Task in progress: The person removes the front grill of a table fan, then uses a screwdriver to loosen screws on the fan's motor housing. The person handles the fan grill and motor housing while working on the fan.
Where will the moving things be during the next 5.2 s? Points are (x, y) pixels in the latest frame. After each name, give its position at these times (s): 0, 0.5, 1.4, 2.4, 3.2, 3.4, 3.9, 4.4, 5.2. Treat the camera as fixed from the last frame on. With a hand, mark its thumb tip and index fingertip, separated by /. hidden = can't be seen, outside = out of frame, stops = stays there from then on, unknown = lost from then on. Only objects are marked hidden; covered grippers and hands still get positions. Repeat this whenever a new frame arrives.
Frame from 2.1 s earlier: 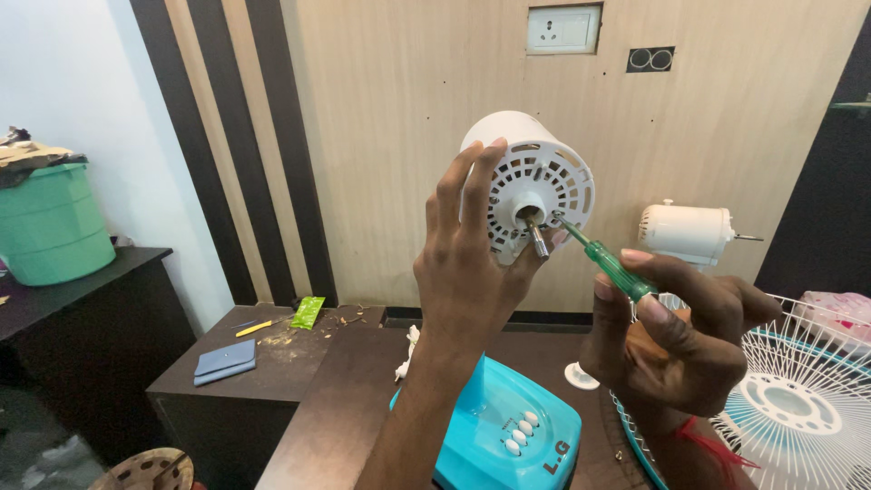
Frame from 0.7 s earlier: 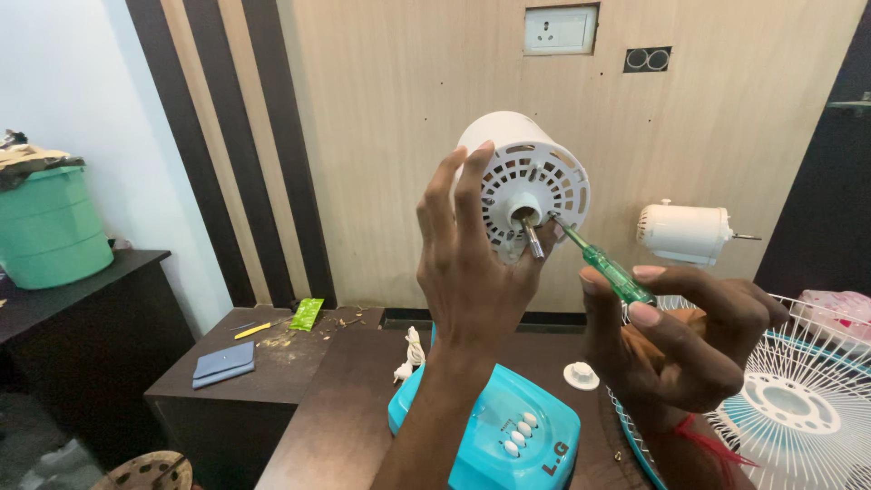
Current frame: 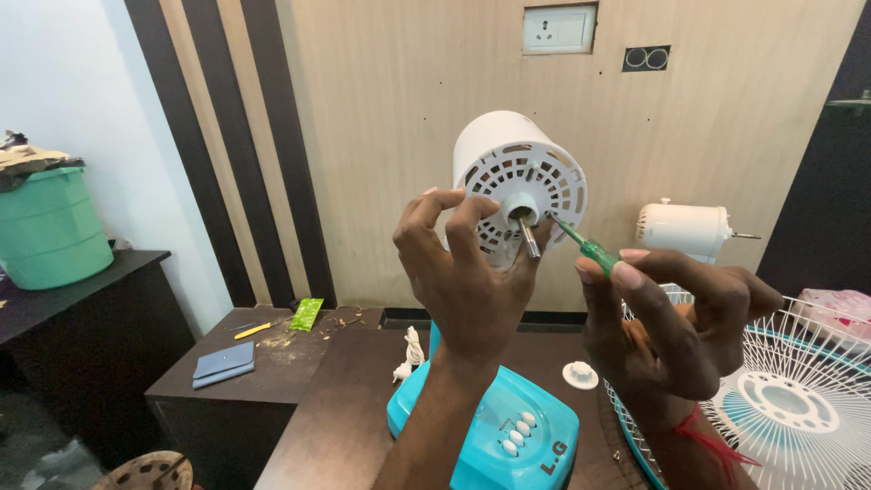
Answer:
small metal screw: (548, 214) (548, 214) hidden hidden hidden (578, 277) hidden hidden hidden
left hand: (543, 220)/(483, 205) (544, 223)/(516, 186) (538, 228)/(553, 204) (539, 232)/(419, 156) (523, 249)/(457, 157) stops
right hand: (583, 273)/(622, 276) (595, 266)/(630, 259) (616, 270)/(648, 256) (547, 228)/(557, 212) (555, 222)/(569, 211) (549, 221)/(570, 210) (543, 230)/(563, 207) (549, 221)/(566, 208) (542, 225)/(565, 208)

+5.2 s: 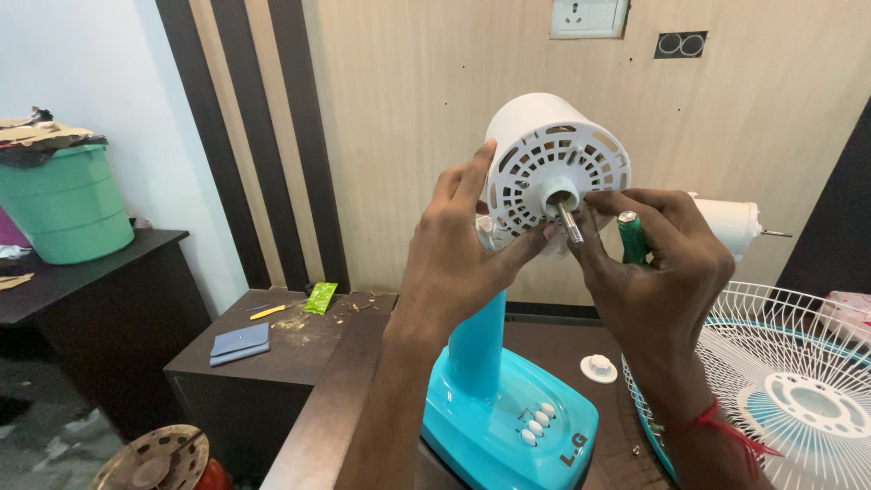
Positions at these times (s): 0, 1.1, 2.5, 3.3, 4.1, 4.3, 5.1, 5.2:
green-handled screwdriver: (633, 237) (636, 234) (716, 248) (601, 413) (602, 417) (602, 419) (637, 320) (641, 318)
right hand: (574, 215)/(599, 197) (582, 208)/(606, 208) (644, 284)/(634, 275) (621, 422)/(624, 423) (624, 420)/(625, 416) (622, 420)/(626, 421) (626, 332)/(616, 329) (625, 329)/(618, 322)

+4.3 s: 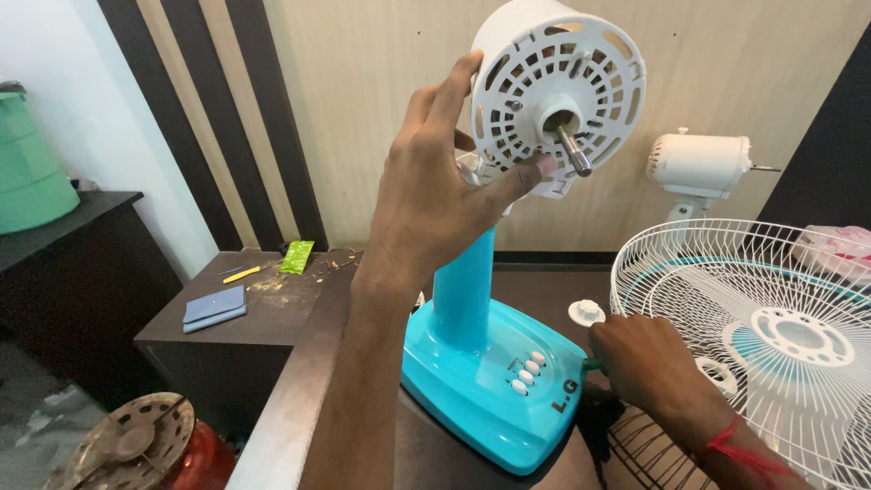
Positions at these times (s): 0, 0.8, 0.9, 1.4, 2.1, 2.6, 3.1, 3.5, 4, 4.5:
green-handled screwdriver: (592, 365) (632, 262) (637, 260) (773, 230) (610, 255) (601, 230) (623, 225) (609, 225) (604, 227) (606, 218)
left hand: (562, 175)/(471, 46) (560, 177)/(471, 57) (558, 178)/(471, 57) (549, 196)/(465, 31) (556, 195)/(527, 16) (568, 195)/(529, 23) (590, 168)/(534, 36) (600, 171)/(534, 29) (594, 171)/(534, 29) (590, 169)/(535, 34)
right hand: (612, 364)/(616, 365) (620, 276)/(609, 274) (621, 272)/(612, 266) (724, 215)/(771, 204) (575, 238)/(609, 243) (570, 221)/(598, 231) (605, 212)/(628, 214) (585, 214)/(606, 219) (569, 221)/(598, 215) (589, 201)/(623, 213)

